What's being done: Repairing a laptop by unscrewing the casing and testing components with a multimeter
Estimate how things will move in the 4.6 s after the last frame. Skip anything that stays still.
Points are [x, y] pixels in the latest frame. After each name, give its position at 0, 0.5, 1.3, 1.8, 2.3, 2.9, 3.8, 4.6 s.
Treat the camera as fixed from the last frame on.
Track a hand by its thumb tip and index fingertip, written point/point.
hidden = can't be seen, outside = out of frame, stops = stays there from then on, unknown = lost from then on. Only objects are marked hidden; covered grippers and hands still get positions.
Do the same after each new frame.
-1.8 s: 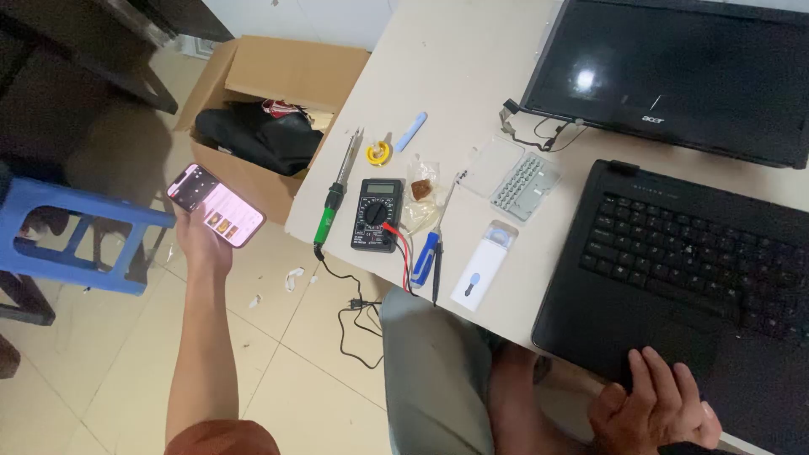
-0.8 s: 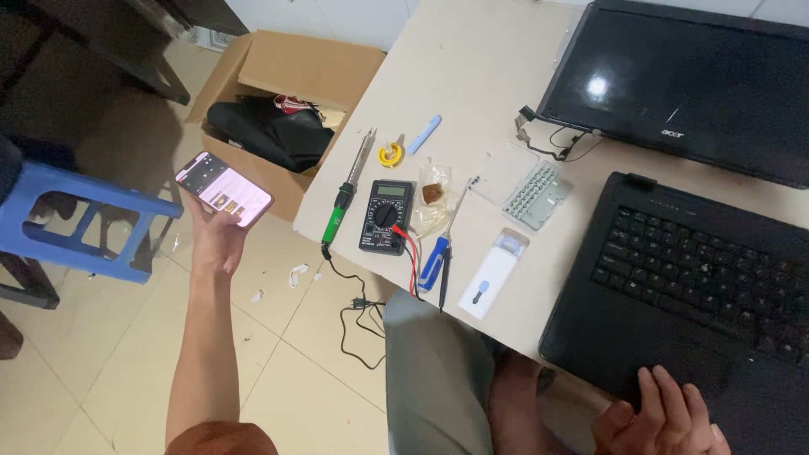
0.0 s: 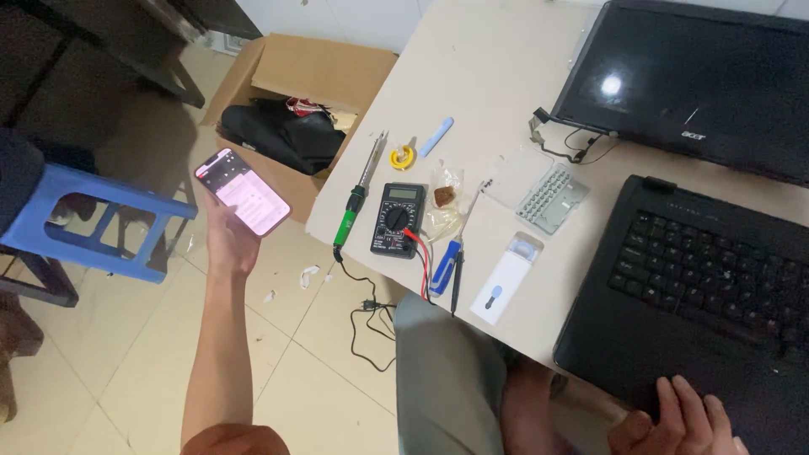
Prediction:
left hand: [234, 205]/[222, 175] [207, 191]/[228, 190] [221, 192]/[216, 169] [236, 199]/[210, 162] [236, 197]/[212, 160] [243, 203]/[216, 159] [239, 197]/[212, 158] [240, 194]/[217, 155]
right hand: [646, 415]/[667, 379] [644, 407]/[664, 374] [666, 417]/[666, 378] [658, 423]/[668, 383] [655, 420]/[665, 380] [654, 416]/[665, 377] [653, 414]/[667, 378] [656, 409]/[666, 378]

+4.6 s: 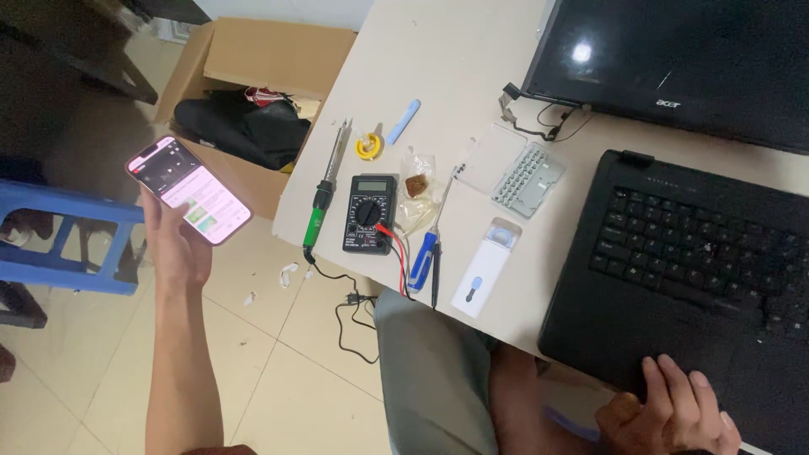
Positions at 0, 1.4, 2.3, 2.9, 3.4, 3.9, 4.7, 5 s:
smartphone in a reddish case: [190, 190] [191, 189] [190, 194] [189, 195] [186, 197] [194, 204] [200, 229] [200, 227]
left hand: [189, 203]/[157, 162] [199, 215]/[163, 169] [189, 217]/[170, 182] [189, 218]/[163, 173] [213, 217]/[169, 183] [174, 212]/[182, 199] [168, 213]/[185, 220] [159, 219]/[185, 214]

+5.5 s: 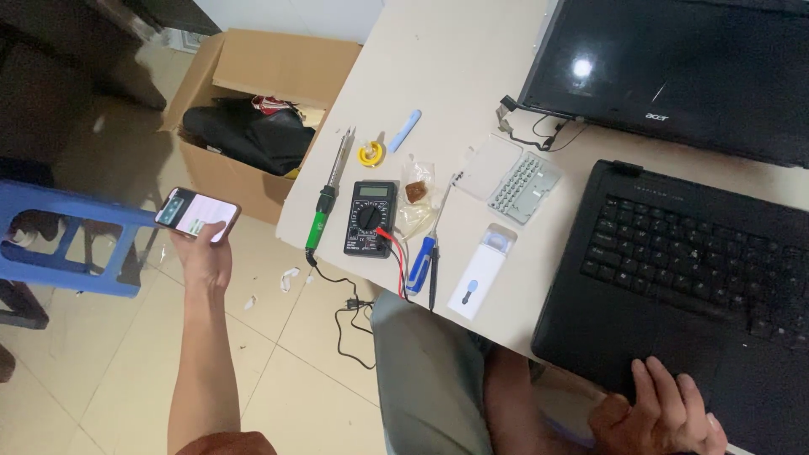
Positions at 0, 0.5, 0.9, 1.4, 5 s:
smartphone in a reddish case: [198, 215] [223, 231] [223, 240] [209, 242] hidden
left hand: [222, 224]/[185, 207] [190, 233]/[207, 217] [200, 226]/[215, 228] [173, 240]/[194, 218] unknown
right hand: [631, 400]/[640, 362] [632, 402]/[640, 366] [634, 400]/[642, 364] [628, 399]/[641, 364] outside

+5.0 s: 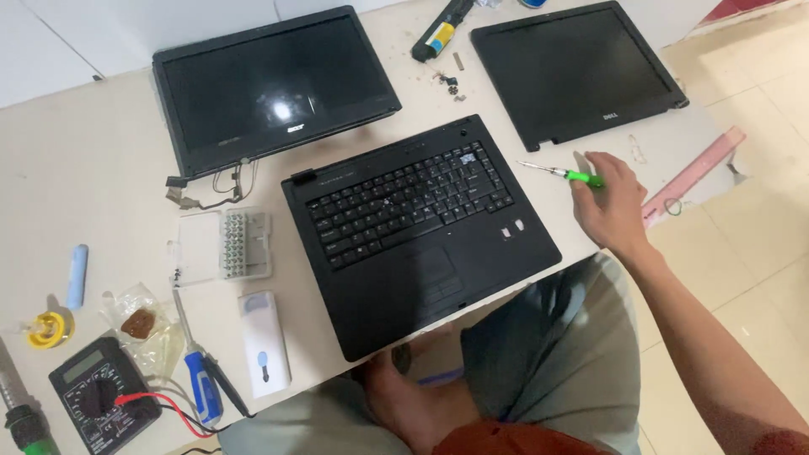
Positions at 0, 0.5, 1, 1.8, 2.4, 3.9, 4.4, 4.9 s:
green-handled screwdriver: [566, 173] [565, 176] [597, 164] [587, 183] [573, 173] [597, 207] [470, 323] [486, 343]
tiny screw: hidden hidden hidden hidden hidden hidden [358, 406] outside
right hand: [573, 185]/[581, 157] [578, 185]/[575, 177] [606, 178]/[605, 164] [617, 166]/[602, 181] [604, 164]/[591, 171] [634, 194]/[609, 200] [518, 296]/[486, 299] [538, 316]/[505, 309]

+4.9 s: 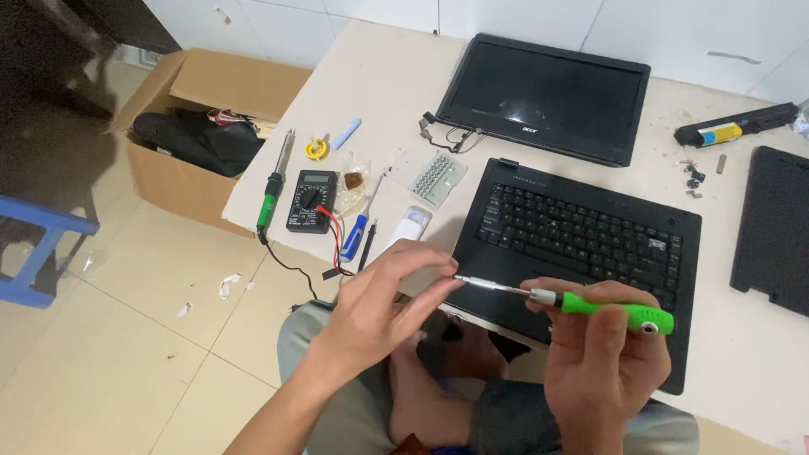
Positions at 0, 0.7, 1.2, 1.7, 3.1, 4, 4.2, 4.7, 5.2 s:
green-handled screwdriver: [561, 301] [598, 199] [578, 127] [560, 125] [552, 119] [546, 130] [534, 133] [539, 132] [545, 134]
left hand: [456, 286]/[445, 257] [526, 216]/[534, 187] [511, 173]/[537, 137] [508, 174]/[532, 143] [550, 140]/[558, 138] [554, 142]/[553, 126] [551, 137]/[548, 116] [550, 141]/[548, 121] [557, 144]/[556, 125]
right hand: [615, 307]/[593, 295] [619, 188]/[605, 191] [576, 116]/[576, 129] [549, 118]/[571, 140] [544, 119]/[560, 117] [541, 123]/[551, 124] [527, 120]/[554, 122] [542, 115]/[551, 117] [542, 121]/[558, 124]

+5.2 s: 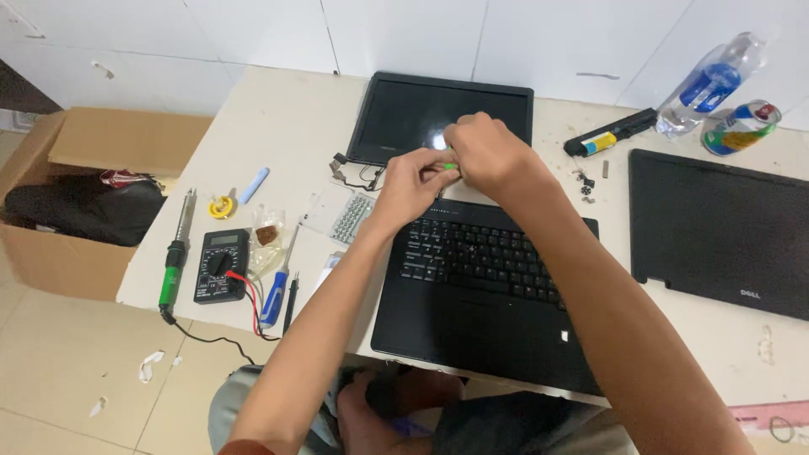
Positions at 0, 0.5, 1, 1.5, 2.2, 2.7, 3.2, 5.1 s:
green-handled screwdriver: [449, 167] [449, 162] [450, 161] [448, 168] [446, 171] [443, 179] [447, 173] [648, 264]
left hand: [461, 176]/[457, 157] [453, 174]/[452, 159] [461, 176]/[456, 167] [457, 176]/[446, 166] [454, 177]/[449, 171] [445, 176]/[437, 180] [455, 179]/[449, 181] [287, 224]/[299, 222]
right hand: [443, 155]/[459, 155] [451, 152]/[457, 150] [446, 169]/[451, 158] [449, 173]/[465, 161] [451, 165]/[463, 161] [445, 162]/[452, 168] [447, 176]/[463, 157] [668, 263]/[658, 277]

